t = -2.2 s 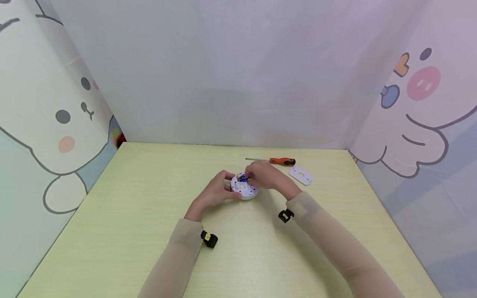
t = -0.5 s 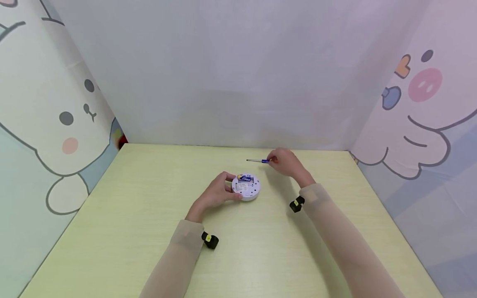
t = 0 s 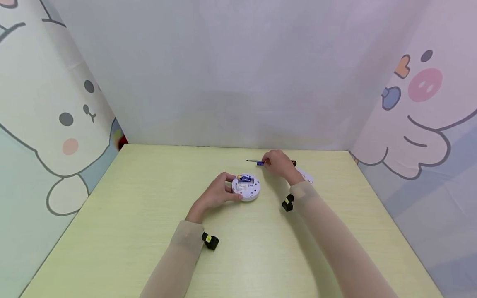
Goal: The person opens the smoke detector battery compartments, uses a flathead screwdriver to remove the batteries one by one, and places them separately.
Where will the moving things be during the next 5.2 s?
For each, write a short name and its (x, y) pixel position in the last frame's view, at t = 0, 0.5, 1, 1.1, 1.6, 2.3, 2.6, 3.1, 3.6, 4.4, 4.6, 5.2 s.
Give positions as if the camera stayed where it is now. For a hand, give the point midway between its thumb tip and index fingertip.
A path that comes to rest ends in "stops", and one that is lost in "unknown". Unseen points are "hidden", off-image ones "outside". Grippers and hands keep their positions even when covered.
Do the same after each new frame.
blue and yellow battery: (245, 178) (245, 178) (245, 178) (245, 178) (245, 178) (245, 178) (245, 178) (244, 177) (245, 176) (246, 175) (248, 170) (262, 163)
right hand: (265, 164) (265, 165) (267, 163) (266, 162) (260, 161) (252, 167) (249, 172) (245, 177) (243, 179) (243, 178) (246, 174) (261, 165)

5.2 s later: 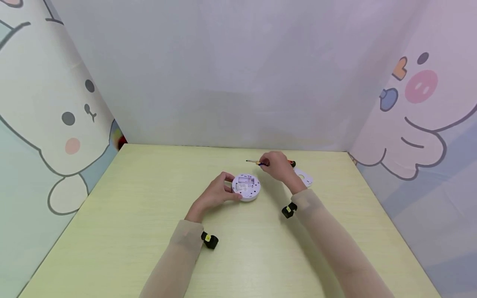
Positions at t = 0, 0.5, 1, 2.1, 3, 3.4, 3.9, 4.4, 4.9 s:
right hand: (260, 165) (263, 168) (262, 168) (292, 159) (299, 167) (300, 168) (300, 170) (299, 173) (300, 176)

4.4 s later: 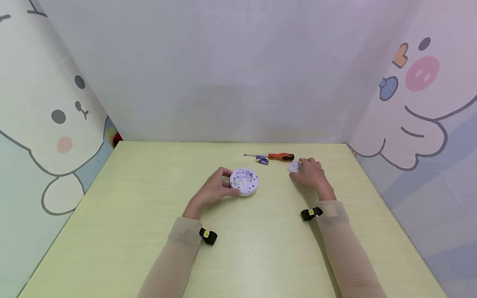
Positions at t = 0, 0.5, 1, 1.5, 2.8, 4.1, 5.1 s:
white battery cover plate: (297, 168) (297, 169) (296, 170) (296, 169) (270, 167) stops
right hand: (297, 167) (298, 170) (299, 171) (299, 171) (269, 168) stops

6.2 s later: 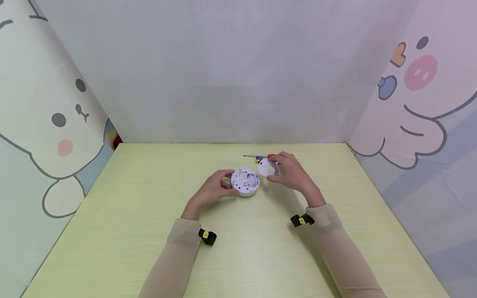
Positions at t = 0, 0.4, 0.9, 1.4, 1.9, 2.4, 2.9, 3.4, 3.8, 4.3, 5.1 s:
white battery cover plate: (270, 169) (269, 169) (268, 169) (263, 170) (253, 170) (247, 175) (245, 179) stops
right hand: (269, 170) (268, 171) (268, 171) (262, 172) (252, 173) (245, 177) (242, 182) (243, 182) (243, 182) (247, 176) (253, 184)

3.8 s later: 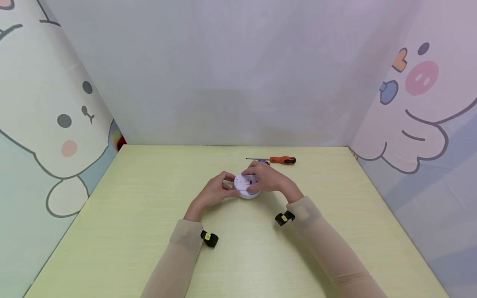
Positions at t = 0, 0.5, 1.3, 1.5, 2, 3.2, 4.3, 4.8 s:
left hand: (238, 187) (238, 187) (238, 184) (238, 184) (238, 185) (238, 185) (228, 181) (232, 185)
right hand: (245, 184) (249, 179) (255, 186) (255, 186) (256, 186) (256, 185) (264, 180) (266, 185)

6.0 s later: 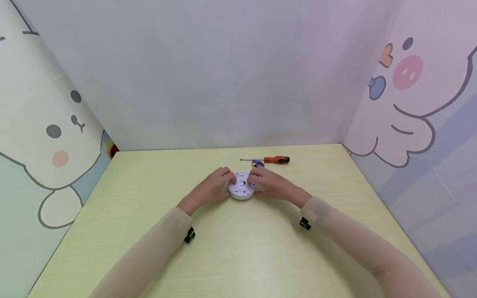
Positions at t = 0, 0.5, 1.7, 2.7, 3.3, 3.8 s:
left hand: (231, 191) (232, 191) (230, 188) (230, 178) stops
right hand: (252, 192) (252, 191) (251, 186) (248, 176) stops

